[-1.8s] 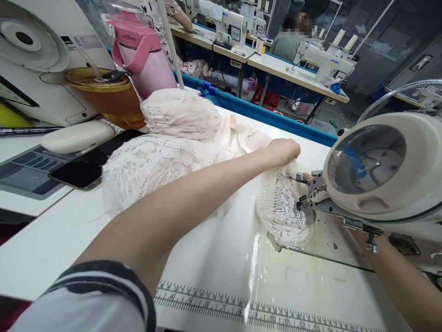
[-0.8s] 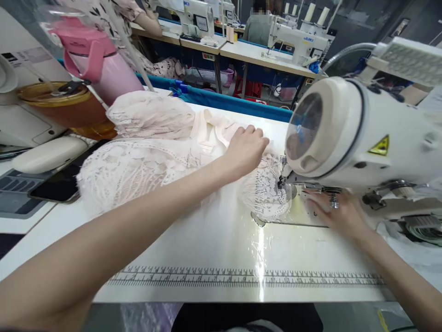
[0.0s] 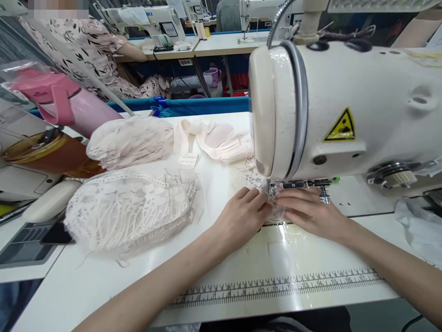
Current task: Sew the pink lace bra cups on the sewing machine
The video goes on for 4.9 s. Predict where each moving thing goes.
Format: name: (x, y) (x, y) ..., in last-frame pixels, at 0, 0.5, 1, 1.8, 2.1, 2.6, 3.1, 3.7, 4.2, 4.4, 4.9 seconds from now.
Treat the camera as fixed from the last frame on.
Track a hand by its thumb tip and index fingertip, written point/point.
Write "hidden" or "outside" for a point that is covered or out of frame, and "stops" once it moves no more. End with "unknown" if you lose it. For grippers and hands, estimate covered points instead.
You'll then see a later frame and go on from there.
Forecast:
pink lace cup piece: (266, 192) (264, 193) (265, 193) (261, 191) (261, 191) (264, 190) (265, 191) (260, 187) (256, 184) (254, 182) (253, 182)
left hand: (262, 207)/(266, 210) (265, 212)/(274, 199) (260, 213)/(273, 199) (259, 214)/(269, 195) (263, 214)/(270, 194) (269, 213)/(271, 193) (270, 213)/(272, 192) (260, 209)/(272, 197) (264, 210)/(273, 200) (264, 210)/(272, 198) (266, 208)/(273, 195)
right hand: (286, 209)/(277, 204) (287, 208)/(275, 206) (287, 211)/(271, 209) (282, 212)/(269, 208) (286, 209)/(272, 205) (293, 203)/(275, 201) (299, 199)/(278, 196) (289, 203)/(274, 197) (278, 208)/(270, 207) (277, 207)/(270, 207) (285, 203)/(273, 203)

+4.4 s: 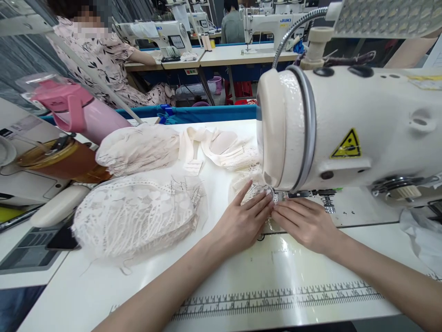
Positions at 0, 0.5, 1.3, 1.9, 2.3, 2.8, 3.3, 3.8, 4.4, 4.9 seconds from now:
pink lace cup piece: (258, 189) (257, 189) (257, 188) (256, 189) (252, 187) (250, 183) (250, 182) (257, 180) stops
pink lace cup piece: hidden hidden hidden hidden hidden hidden hidden hidden (189, 166) outside
pale pink bra with band: (218, 148) (218, 148) (218, 148) (218, 148) (218, 148) (218, 148) (218, 148) (218, 148) (219, 181) (222, 194)
left hand: (268, 218)/(276, 206) (270, 216)/(277, 203) (275, 216)/(278, 200) (272, 217)/(280, 203) (273, 217)/(278, 203) (273, 212)/(275, 198) (272, 212)/(274, 197) (243, 169)/(255, 160) (164, 168)/(138, 182) outside
right hand: (281, 215)/(274, 215) (289, 211)/(277, 211) (296, 204)/(282, 202) (293, 208)/(280, 200) (293, 211)/(279, 203) (289, 210)/(277, 197) (295, 205)/(286, 199) (300, 202)/(291, 193) (294, 205)/(286, 198) outside

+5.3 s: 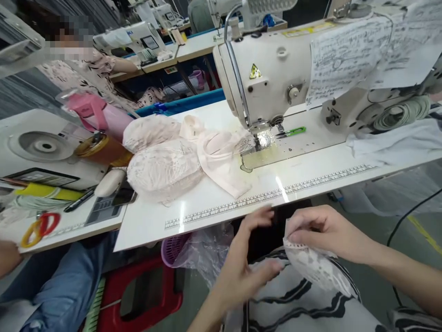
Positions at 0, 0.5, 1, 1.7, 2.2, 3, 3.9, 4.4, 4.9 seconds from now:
pink lace cup piece: (314, 263) (300, 240) (298, 238) (309, 229) (302, 243) (289, 235) stops
left hand: (286, 263)/(278, 232) (304, 239)/(297, 240) (306, 234)/(303, 237) (294, 233)/(293, 236) (293, 236)/(291, 236) (282, 234)/(281, 234) (280, 232)/(281, 229) (280, 230)/(280, 226) (283, 239)/(281, 228)
right hand: (290, 237)/(289, 243) (317, 237)/(302, 220) (310, 228)/(310, 231) (312, 213)/(314, 220) (322, 226)/(303, 232) (304, 234)/(301, 235) (295, 233)/(288, 233) (295, 230)/(291, 232) (298, 228)/(297, 230)

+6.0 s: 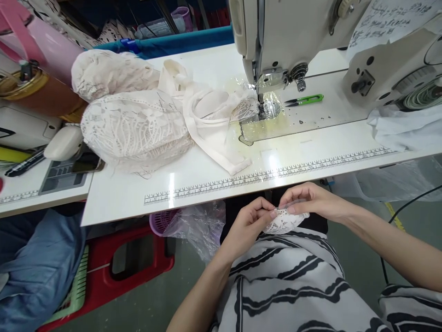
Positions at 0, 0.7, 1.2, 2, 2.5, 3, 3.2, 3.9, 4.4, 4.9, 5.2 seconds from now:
pink lace cup piece: (285, 219) (287, 219) (287, 220) (283, 217) (284, 217) (279, 219) (278, 221) (277, 223) (279, 230) stops
left hand: (279, 210)/(275, 217) (274, 210)/(271, 217) (274, 210)/(271, 217) (272, 210)/(273, 216) (277, 219)/(274, 213) (276, 217)/(273, 219) (275, 218)/(272, 218) (279, 217)/(272, 223) (285, 223)/(286, 221) (286, 223)/(289, 218) (284, 222)/(287, 217)
right hand: (285, 211)/(280, 210) (288, 209)/(286, 210) (288, 209)/(287, 210) (292, 212)/(291, 213) (292, 211)/(291, 211) (287, 203)/(283, 204) (289, 199)/(286, 205) (309, 192)/(310, 199) (284, 217)/(276, 217) (291, 209)/(289, 212) (294, 214)/(286, 215)

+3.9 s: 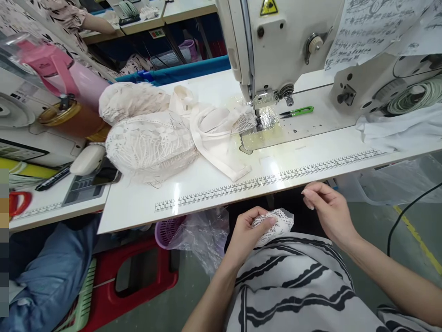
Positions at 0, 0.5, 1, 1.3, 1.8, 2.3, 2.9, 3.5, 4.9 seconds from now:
left hand: (278, 217)/(272, 224) (283, 222)/(285, 222) (284, 223)/(288, 219) (282, 222)/(286, 218) (286, 222)/(290, 220) (284, 221)/(288, 217) (282, 220)/(287, 216) (284, 220)/(292, 224) (269, 231)/(271, 243)
right hand: (304, 193)/(306, 200) (282, 218)/(275, 217) (289, 209)/(287, 212) (292, 214)/(284, 215) (291, 215)/(287, 216) (289, 216)/(283, 216) (292, 215)/(284, 215) (287, 216)/(284, 218) (285, 226)/(277, 228)

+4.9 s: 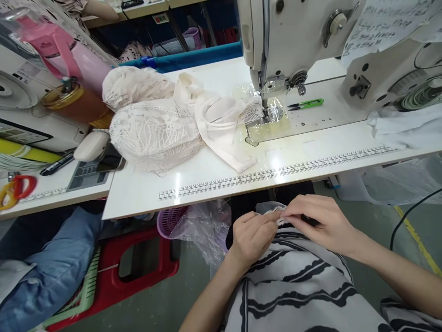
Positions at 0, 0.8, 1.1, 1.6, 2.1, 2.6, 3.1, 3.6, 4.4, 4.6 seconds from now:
pink lace cup piece: (275, 214) (278, 211) (276, 212) (287, 225) (283, 216) (284, 218) (286, 218) (284, 219) (284, 208) (280, 212)
left hand: (274, 222)/(276, 234) (277, 216)/(278, 226) (275, 216)/(278, 227) (288, 224)/(280, 233) (280, 223)/(285, 230) (281, 228)/(288, 235) (282, 228)/(287, 237) (275, 220)/(271, 216) (274, 219)/(280, 228) (272, 222)/(281, 232)
right hand: (292, 218)/(283, 219) (301, 202)/(293, 203) (288, 214)/(276, 212) (285, 209)/(285, 215) (315, 201)/(316, 206) (295, 215)/(288, 222) (302, 213)/(307, 220) (305, 222)/(290, 206) (296, 212)/(301, 218) (292, 220)/(290, 219)

